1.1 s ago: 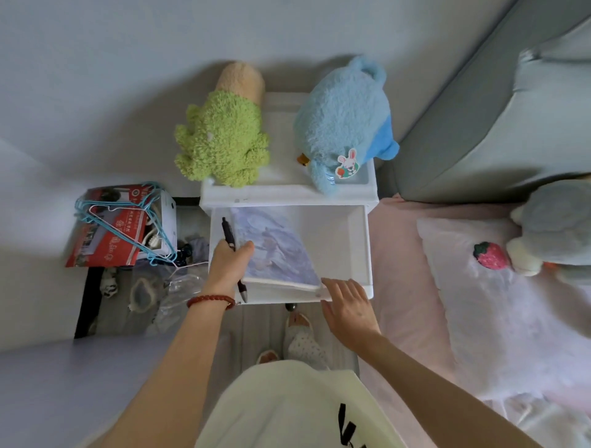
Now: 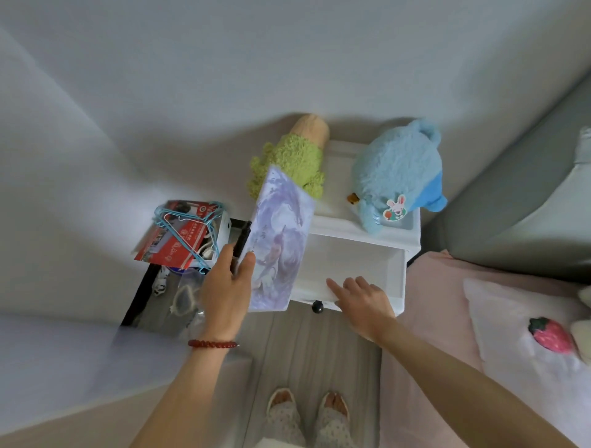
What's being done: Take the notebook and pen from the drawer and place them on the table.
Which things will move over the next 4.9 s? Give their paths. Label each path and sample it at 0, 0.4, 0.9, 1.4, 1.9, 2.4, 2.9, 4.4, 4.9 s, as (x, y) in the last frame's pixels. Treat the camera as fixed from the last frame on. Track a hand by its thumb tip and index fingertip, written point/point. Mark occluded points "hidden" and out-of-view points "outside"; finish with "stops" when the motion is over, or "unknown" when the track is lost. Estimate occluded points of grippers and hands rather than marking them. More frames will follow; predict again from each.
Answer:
purple illustrated notebook: (276, 242) (257, 242) (269, 265) outside hidden hidden hidden hidden hidden
black pen: (238, 251) (220, 259) (222, 274) outside hidden hidden hidden hidden hidden
white plastic drawer with black knob: (325, 275) (329, 256) (327, 253) (327, 253) hidden hidden hidden hidden hidden
left hand: (251, 251)/(245, 242) (236, 258)/(232, 247) (240, 273)/(237, 282) outside unknown
right hand: (353, 325)/(341, 295) (342, 254)/(326, 224) (341, 262)/(338, 240) outside unknown

